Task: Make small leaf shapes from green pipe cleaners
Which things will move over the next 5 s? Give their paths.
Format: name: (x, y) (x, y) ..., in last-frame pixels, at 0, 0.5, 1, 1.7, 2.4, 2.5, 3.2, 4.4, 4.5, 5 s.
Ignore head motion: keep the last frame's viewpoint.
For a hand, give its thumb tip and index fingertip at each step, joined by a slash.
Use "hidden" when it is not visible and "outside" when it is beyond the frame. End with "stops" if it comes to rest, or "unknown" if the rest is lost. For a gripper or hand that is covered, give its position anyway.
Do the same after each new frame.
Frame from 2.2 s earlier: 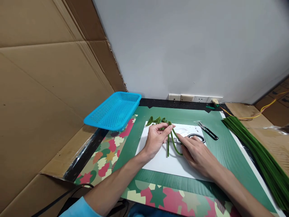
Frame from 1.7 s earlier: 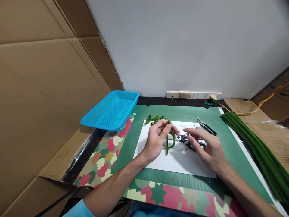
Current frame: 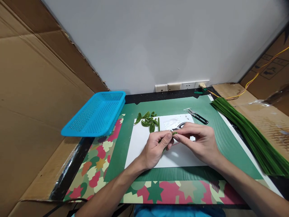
bent green pipe cleaner: (173, 134) (169, 144) (171, 150) (179, 150) (167, 151) stops
left hand: (172, 134)/(169, 150) (172, 133)/(174, 150) (174, 135)/(175, 153) (178, 137)/(182, 149) (178, 136)/(178, 150) (177, 135)/(180, 147) (175, 132)/(177, 145) (176, 134)/(180, 146) (176, 134)/(180, 147) (178, 135)/(178, 149)
right hand: (176, 135)/(173, 135) (176, 134)/(174, 136) (176, 134)/(175, 137) (180, 132)/(179, 133) (178, 133)/(178, 135) stops

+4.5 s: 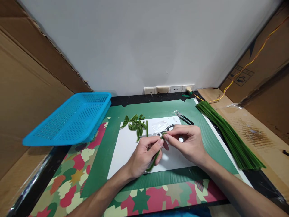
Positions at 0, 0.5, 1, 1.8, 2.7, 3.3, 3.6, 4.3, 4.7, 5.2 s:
bent green pipe cleaner: (156, 156) (156, 156) (157, 155) (162, 141) (172, 132) (174, 129) (165, 139) (167, 135) (173, 130) (175, 131)
left hand: (164, 139)/(167, 152) (165, 140)/(165, 154) (164, 140)/(165, 154) (166, 143)/(167, 155) (167, 144)/(161, 153) (166, 142)/(162, 155) (156, 130)/(171, 144) (163, 138)/(158, 151) (165, 140)/(159, 153) (167, 143)/(163, 157)
right hand: (165, 136)/(164, 143) (164, 136)/(164, 140) (163, 138)/(163, 143) (162, 138)/(164, 143) (181, 118)/(180, 121) (187, 112)/(185, 115) (178, 118)/(175, 121) (176, 121)/(174, 127) (181, 117)/(180, 120) (183, 116)/(182, 119)

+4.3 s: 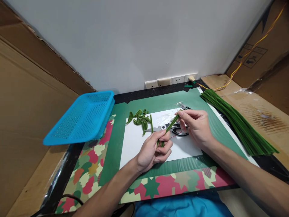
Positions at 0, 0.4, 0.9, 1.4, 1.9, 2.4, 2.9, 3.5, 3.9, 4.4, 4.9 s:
bent green pipe cleaner: (170, 126) (176, 121) (178, 122) (178, 122) (180, 123) (177, 125) (178, 119) (180, 123) (181, 124) (179, 122) (174, 125)
left hand: (166, 130)/(162, 142) (169, 132)/(163, 144) (171, 134)/(168, 147) (167, 134)/(162, 145) (163, 129)/(167, 143) (168, 130)/(169, 145) (165, 127)/(166, 143) (170, 132)/(167, 151) (172, 135)/(168, 151) (166, 133)/(166, 147) (172, 133)/(177, 138)
right hand: (178, 112)/(177, 118) (183, 108)/(182, 111) (185, 106)/(185, 109) (188, 107)/(188, 112) (194, 103)/(193, 105) (189, 105)/(188, 107) (190, 103)/(189, 106) (189, 104)/(188, 108) (191, 103)/(190, 107) (192, 103)/(191, 106) (171, 119)/(175, 127)

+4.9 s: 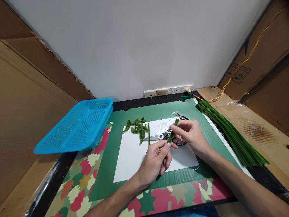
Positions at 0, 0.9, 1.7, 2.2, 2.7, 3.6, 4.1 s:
bent green pipe cleaner: (172, 134) (170, 134) (149, 127) (138, 129) (137, 124) (159, 140) (154, 139)
left hand: (170, 142)/(175, 148) (168, 140)/(171, 134) (143, 126)/(146, 126) (138, 120)/(141, 124) (138, 116)/(137, 116) (162, 132)/(158, 119) (156, 127)/(154, 118)
right hand: (169, 129)/(173, 136) (174, 122)/(177, 134) (170, 128)/(172, 131) (169, 131)/(171, 134) (168, 133)/(170, 136) (170, 139)/(164, 134) (163, 153)/(158, 150)

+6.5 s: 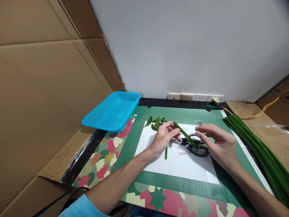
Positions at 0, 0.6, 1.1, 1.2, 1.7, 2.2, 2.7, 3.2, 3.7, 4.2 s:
bent green pipe cleaner: (185, 135) (183, 133) (192, 134) (191, 133) (190, 132) (190, 135) (190, 134) (192, 133) (190, 133) (190, 131)
left hand: (183, 128)/(179, 130) (184, 131)/(183, 131) (189, 133)/(186, 138) (187, 131)/(184, 138) (189, 133)/(187, 135) (190, 136)/(187, 140) (191, 137)/(188, 137) (190, 136)/(185, 138) (189, 133)/(185, 137) (188, 132)/(186, 135)
right hand: (198, 132)/(197, 132) (197, 136)/(189, 135) (198, 135)/(196, 130) (196, 135)/(196, 130) (194, 135)/(191, 135) (190, 139)/(193, 147) (192, 137)/(192, 141) (196, 134)/(192, 133) (196, 135)/(190, 134) (196, 134)/(193, 134)

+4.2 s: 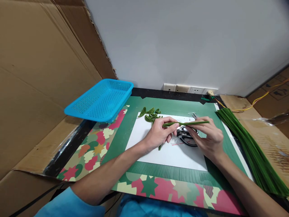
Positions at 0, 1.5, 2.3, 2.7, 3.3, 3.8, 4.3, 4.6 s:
right hand: (188, 127)/(186, 126) (191, 124)/(190, 123) (181, 132)/(178, 126) (181, 136)/(176, 126) (190, 130)/(187, 129) (191, 129)/(189, 128) (188, 130)/(184, 128) (186, 133)/(180, 131)

